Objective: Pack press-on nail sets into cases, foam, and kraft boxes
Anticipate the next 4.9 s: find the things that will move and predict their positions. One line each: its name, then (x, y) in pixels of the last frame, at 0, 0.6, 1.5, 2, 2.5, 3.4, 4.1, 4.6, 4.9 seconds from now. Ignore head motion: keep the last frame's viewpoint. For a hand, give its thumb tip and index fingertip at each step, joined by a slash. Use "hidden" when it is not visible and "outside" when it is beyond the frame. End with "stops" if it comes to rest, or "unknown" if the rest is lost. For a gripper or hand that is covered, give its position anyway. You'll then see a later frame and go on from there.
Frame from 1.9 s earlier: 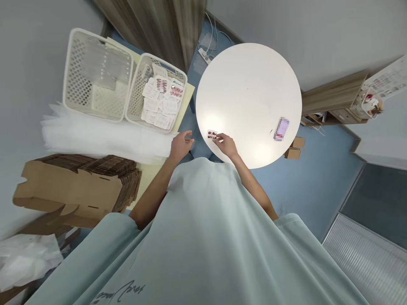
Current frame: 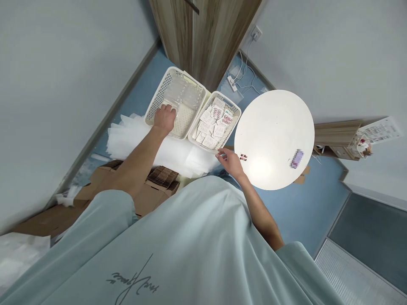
clear plastic hinged case: hidden hidden (265, 155) (283, 168) (284, 177) (273, 177) (270, 172) (240, 167) (236, 166)
left hand: (177, 118)/(178, 114) (185, 125)/(180, 114) (269, 162)/(261, 147) (284, 171)/(274, 162) (290, 182)/(281, 166) (276, 184)/(269, 164) (271, 177)/(266, 159) (240, 173)/(234, 159) (235, 171)/(230, 158)
right hand: (217, 155)/(215, 151) (226, 160)/(224, 156) (270, 166)/(268, 159) (291, 171)/(285, 168) (294, 179)/(283, 175) (280, 184)/(274, 176) (282, 169)/(269, 167) (243, 159)/(245, 152) (242, 160)/(242, 155)

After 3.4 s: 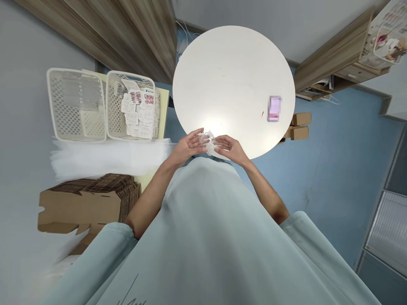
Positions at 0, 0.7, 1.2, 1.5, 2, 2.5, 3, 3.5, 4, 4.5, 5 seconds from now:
white card of dark red press-on nails: hidden hidden (200, 133) (200, 136) (212, 132) (222, 126) (216, 138) (213, 139) (208, 142) (210, 137) (210, 136)
clear plastic hinged case: (209, 143) (210, 138) (173, 147) (169, 147) (190, 137) (215, 129) (216, 129) (213, 129) (209, 132) (210, 136) (211, 135)
left hand: (208, 150)/(205, 129) (207, 144)/(203, 124) (170, 153)/(164, 140) (165, 153)/(159, 141) (186, 143)/(184, 132) (210, 134)/(209, 123) (210, 133)/(209, 122) (208, 134)/(205, 122) (202, 137)/(200, 126) (202, 129)/(202, 121) (204, 130)/(202, 118)
right hand: (212, 148)/(214, 141) (215, 128)/(212, 132) (201, 137)/(202, 128) (203, 139)/(202, 132) (216, 132)/(217, 130) (229, 126)/(232, 125) (221, 135)/(221, 133) (223, 119)/(224, 122) (216, 113)/(216, 119) (215, 146)/(215, 143) (216, 140)/(216, 146)

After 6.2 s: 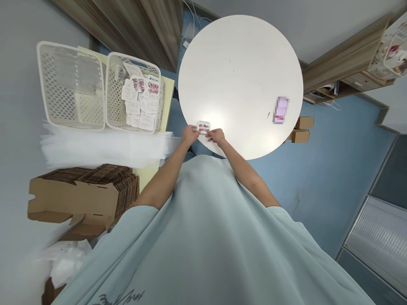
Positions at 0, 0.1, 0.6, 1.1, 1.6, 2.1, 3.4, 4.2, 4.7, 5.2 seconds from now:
white foam wrap sheet: hidden hidden hidden hidden (103, 150) (91, 160) (237, 122) (226, 123) (229, 120) (229, 120)
left hand: (200, 133)/(197, 129) (200, 134)/(198, 129) (178, 142)/(179, 137) (134, 164)/(135, 159) (118, 171)/(119, 165) (99, 159)/(99, 152) (225, 118)/(220, 117) (221, 99)/(223, 99) (223, 110)/(219, 95) (202, 136)/(206, 124)
right hand: (207, 131)/(207, 135) (207, 131)/(207, 135) (202, 142)/(202, 142) (135, 152)/(133, 147) (127, 148)/(127, 150) (118, 146)/(118, 146) (251, 123)/(253, 132) (229, 142)/(228, 145) (233, 136)/(232, 133) (235, 137)/(235, 134)

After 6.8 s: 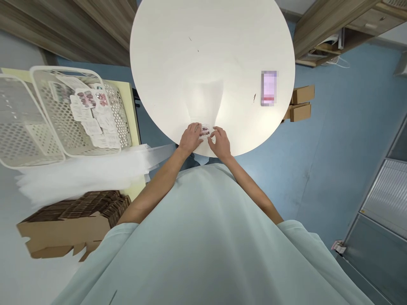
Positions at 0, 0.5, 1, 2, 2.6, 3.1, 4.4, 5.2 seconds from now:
white foam wrap sheet: (204, 112) (197, 113) (196, 115) (197, 113) (192, 110) (192, 109) (193, 123) (188, 123)
left hand: (201, 140)/(203, 124) (197, 132)/(196, 134) (193, 133)/(193, 134) (204, 140)/(205, 128) (200, 135)/(200, 127) (193, 125)/(187, 122) (198, 135)/(198, 131) (194, 127)/(181, 117)
right hand: (210, 137)/(209, 137) (201, 141)/(197, 138) (208, 131)/(210, 129) (205, 130)/(208, 133) (209, 132)/(204, 125) (203, 120)/(206, 121) (203, 134)/(203, 129) (196, 122)/(191, 109)

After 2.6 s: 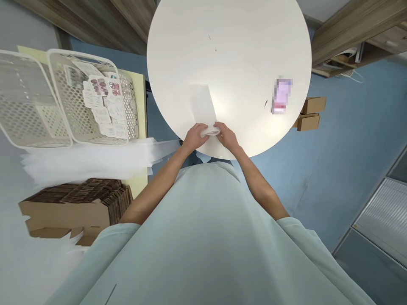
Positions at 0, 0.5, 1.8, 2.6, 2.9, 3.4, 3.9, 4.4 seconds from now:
white foam wrap sheet: (203, 110) (204, 109) (204, 122) (199, 120) (206, 128) (204, 133) (180, 123) (180, 124)
left hand: (207, 135)/(209, 127) (201, 124)/(195, 120) (205, 135)/(205, 131) (203, 126)/(191, 115) (199, 131)/(191, 123) (199, 137)/(196, 131) (174, 127)/(172, 121) (183, 141)/(181, 129)
right hand: (217, 133)/(212, 126) (212, 121)/(215, 122) (211, 134)/(211, 129) (205, 121)/(201, 108) (213, 133)/(212, 127) (210, 136)/(208, 138) (187, 127)/(185, 130) (202, 139)/(200, 138)

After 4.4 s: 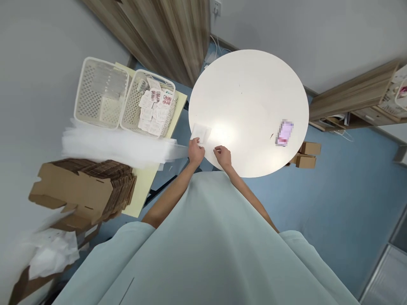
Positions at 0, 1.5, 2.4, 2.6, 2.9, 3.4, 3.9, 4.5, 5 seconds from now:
flat kraft cardboard box blank: (71, 191) (71, 192) (66, 197) (35, 205) outside (151, 153) (241, 139) stops
left hand: (199, 148)/(200, 139) (103, 201)/(109, 194) (99, 204)/(105, 196) (57, 219)/(64, 209) outside (153, 174)/(168, 166) (230, 154)/(237, 155) (225, 158)/(232, 151) (224, 154)/(227, 154)
right hand: (215, 150)/(213, 150) (136, 198)/(136, 195) (132, 202)/(123, 193) (129, 203)/(120, 194) (95, 201)/(108, 198) (194, 160)/(198, 162) (259, 156)/(257, 160) (260, 151)/(263, 146) (245, 146)/(251, 135)

